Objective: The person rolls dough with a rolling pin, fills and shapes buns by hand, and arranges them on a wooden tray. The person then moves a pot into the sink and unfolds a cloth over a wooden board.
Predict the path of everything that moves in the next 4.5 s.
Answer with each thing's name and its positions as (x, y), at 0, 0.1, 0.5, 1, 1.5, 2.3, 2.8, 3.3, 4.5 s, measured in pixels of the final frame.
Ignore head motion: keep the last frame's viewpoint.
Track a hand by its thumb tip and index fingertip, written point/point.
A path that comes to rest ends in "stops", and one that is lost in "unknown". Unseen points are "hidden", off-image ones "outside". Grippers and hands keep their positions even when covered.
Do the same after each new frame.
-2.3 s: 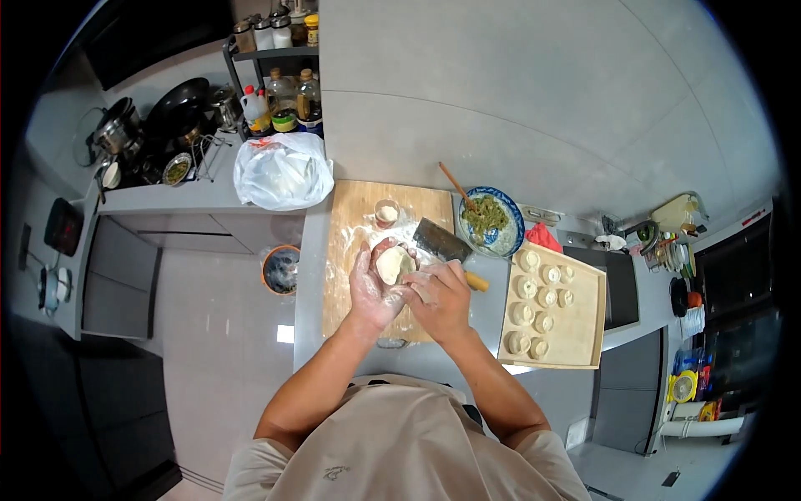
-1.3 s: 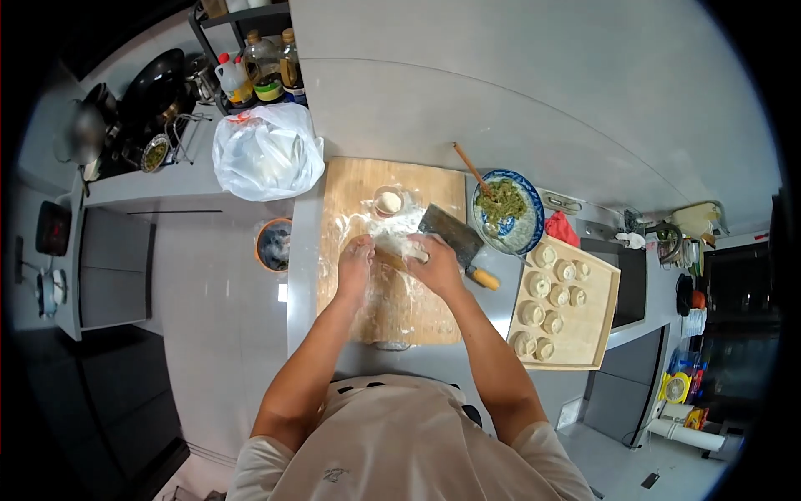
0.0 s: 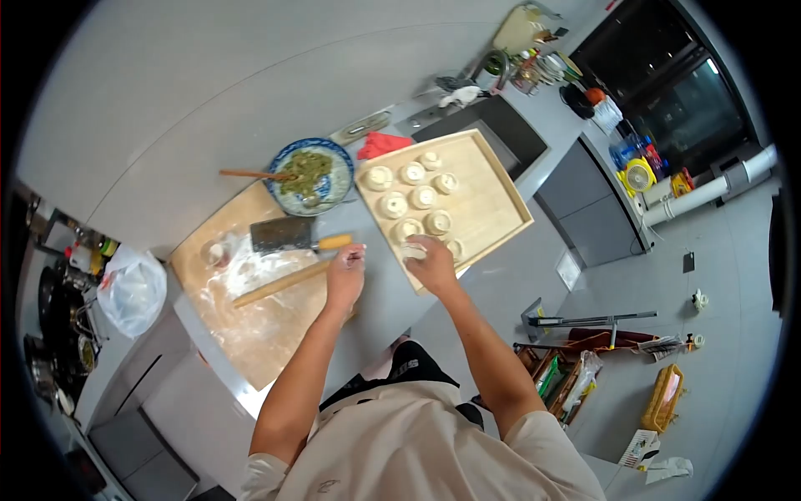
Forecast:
pleated dough bun: (413, 250) (451, 237) (477, 192) (489, 191) (480, 247) hidden hidden hidden hidden
left hand: (361, 259)/(364, 248) (393, 252)/(397, 241) (450, 221)/(449, 214) (442, 217)/(438, 211) (311, 341)/(305, 331) (132, 481)/(130, 478) (98, 477)/(97, 474) (72, 436)/(71, 433) unknown
right hand: (410, 260)/(410, 240) (444, 246)/(445, 228) (468, 210)/(461, 195) (479, 201)/(476, 189) (356, 335)/(350, 331) (135, 451)/(131, 447) (95, 463)/(94, 459) (64, 420)/(64, 415) (65, 424)/(67, 421)

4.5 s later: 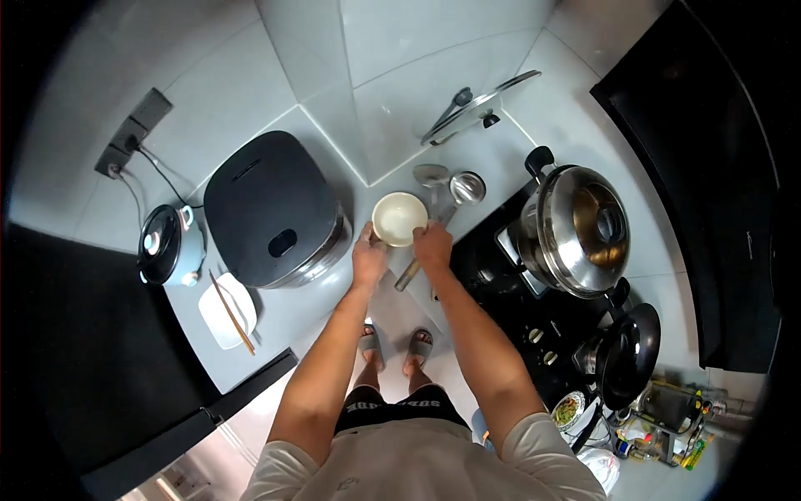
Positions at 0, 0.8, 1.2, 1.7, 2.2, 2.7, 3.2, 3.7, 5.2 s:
domed steel pot lid: (588, 230) (588, 230) (588, 230) (595, 235) (613, 237) (298, 261) (232, 225) (218, 243) (269, 262)
steel pot with black handles: (541, 238) (541, 238) (541, 238) (541, 238) (541, 238) (541, 238) (541, 238) (541, 238) (617, 299)
left hand: (382, 244)/(377, 224) (410, 267)/(409, 241) (523, 237)/(528, 205) (557, 232)/(557, 209) (521, 260)/(533, 225) (225, 308)/(211, 273) (186, 283)/(182, 262) (211, 262)/(205, 235) (564, 208)/(569, 198)
right hand: (419, 226)/(425, 230) (455, 258)/(456, 245) (612, 261)/(615, 249) (624, 229)/(629, 223) (651, 241)/(657, 232) (293, 257)/(325, 221) (211, 207)/(230, 183) (224, 225)/(246, 205) (666, 383)/(667, 377)

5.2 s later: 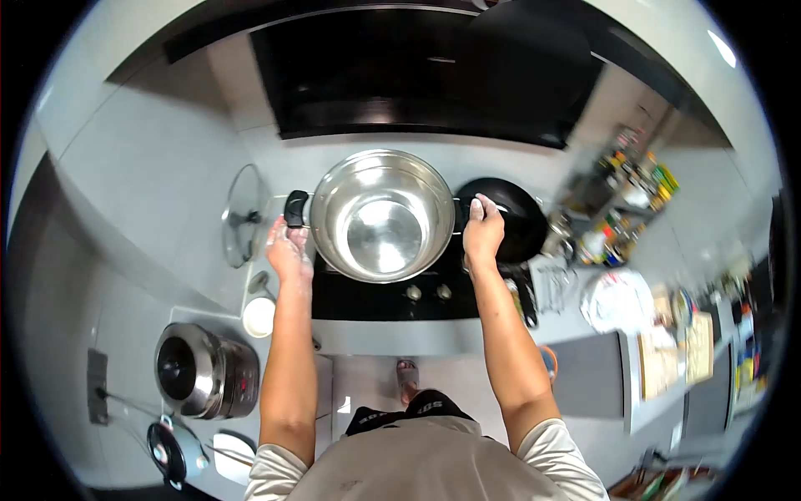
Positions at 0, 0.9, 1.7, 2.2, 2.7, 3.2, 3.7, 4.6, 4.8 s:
steel pot with black handles: (382, 217) (690, 449) (728, 414) (740, 368) (735, 331) (716, 324) (708, 328) stops
left hand: (282, 223)/(284, 215) (692, 402)/(690, 399) (733, 381)/(731, 384) (739, 350)/(738, 350) (732, 325)/(731, 325) (716, 336)/(716, 333) (709, 341)/(707, 339) (706, 372)/(702, 374) (705, 375)/(702, 376)
right hand: (477, 201)/(481, 197) (698, 480)/(697, 477) unknown

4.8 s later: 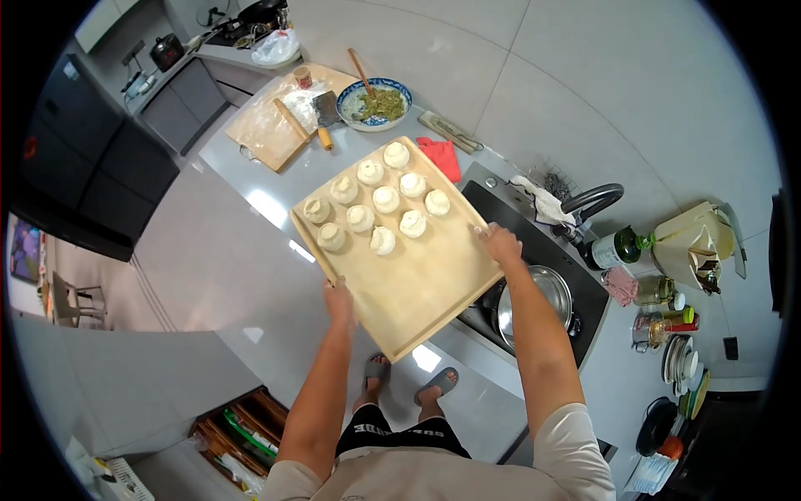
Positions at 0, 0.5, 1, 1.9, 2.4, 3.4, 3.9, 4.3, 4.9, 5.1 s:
pleated dough bun: (383, 240) (362, 247) (393, 300) (597, 433) (614, 422) (620, 425) (620, 425) hidden hidden hidden
wooden tray: (399, 245) (375, 256) (407, 311) (593, 442) (609, 430) (621, 418) stops
left hand: (344, 278)/(342, 274) (303, 271)/(311, 268) (320, 324)/(329, 319) (586, 422)/(580, 418) (604, 420)/(596, 416) (549, 427)/(537, 413) (382, 406)/(372, 387) (277, 281)/(274, 269) (198, 161)/(202, 158) (189, 130)/(193, 126)
right hand: (476, 231)/(491, 231) (463, 256)/(471, 251) (507, 351)/(517, 344) (606, 488)/(607, 486) (628, 464)/(626, 464) (599, 433)/(605, 426) (448, 418)/(446, 412) (334, 284)/(331, 277) (219, 161)/(219, 157) (206, 135)/(206, 131)

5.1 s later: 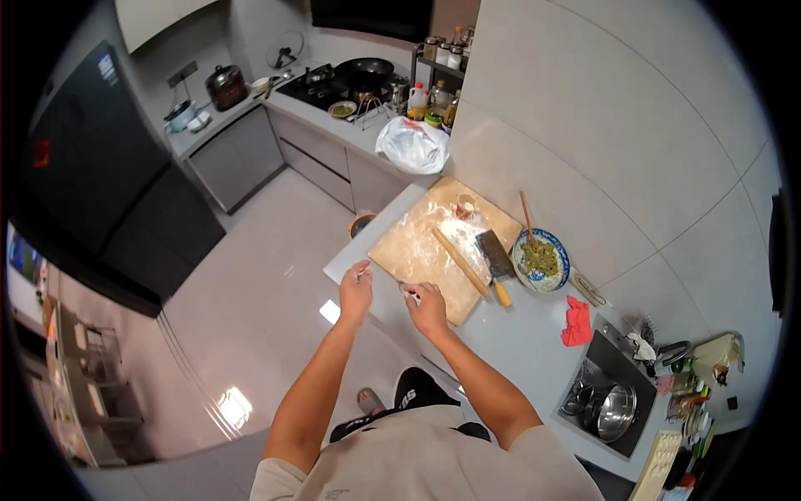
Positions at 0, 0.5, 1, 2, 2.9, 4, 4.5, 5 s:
white plastic bag: (412, 145) (412, 145) (412, 139) (417, 117) stops
cleaver with wooden handle: (494, 259) (494, 259) (494, 259) (494, 259) (496, 256) (434, 197) (425, 162) (449, 221)
left hand: (369, 274)/(368, 265) (361, 179)/(364, 174) (385, 149)/(390, 144) (402, 131)/(409, 128) (454, 234)/(464, 231) (407, 171)/(411, 165) (409, 147)/(414, 140) (423, 177)/(431, 171)
right hand: (409, 295)/(408, 288) (383, 197)/(383, 192) (411, 161)/(418, 157) (425, 127)/(430, 130) (492, 272)/(495, 269) (426, 203)/(431, 211) (413, 163)/(412, 169) (449, 235)/(448, 225)

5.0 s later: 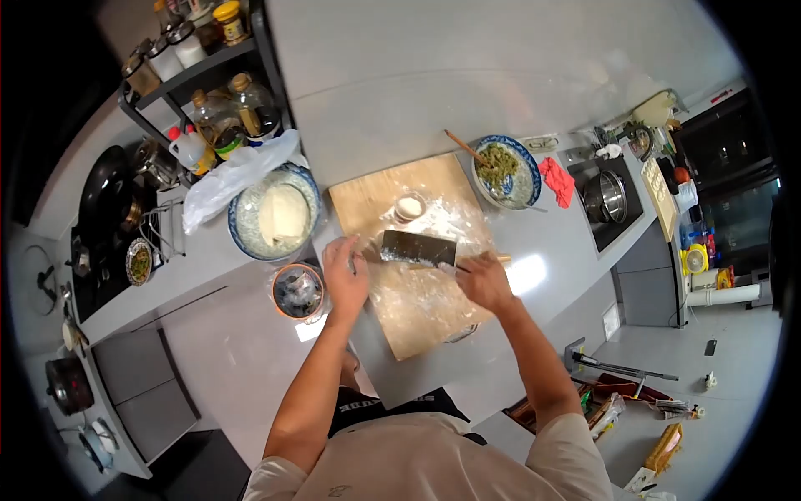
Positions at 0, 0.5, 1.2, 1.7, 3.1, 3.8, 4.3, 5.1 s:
cleaver with wooden handle: (423, 250) (439, 240) (439, 240) (439, 240) (439, 240) (439, 240) hidden hidden
left hand: (356, 256)/(356, 238) (532, 260)/(537, 247) (619, 218)/(617, 213) (605, 210)/(599, 206) (608, 196)/(601, 185) (629, 222)/(626, 213) (674, 269)/(674, 266) (707, 364)/(710, 367)
right hand: (461, 276)/(444, 267) (548, 261)/(546, 253) (642, 225)/(641, 222) (634, 186)/(634, 178) (624, 157)/(620, 150) (644, 205)/(641, 202) (682, 296)/(681, 294) (709, 378)/(711, 382)

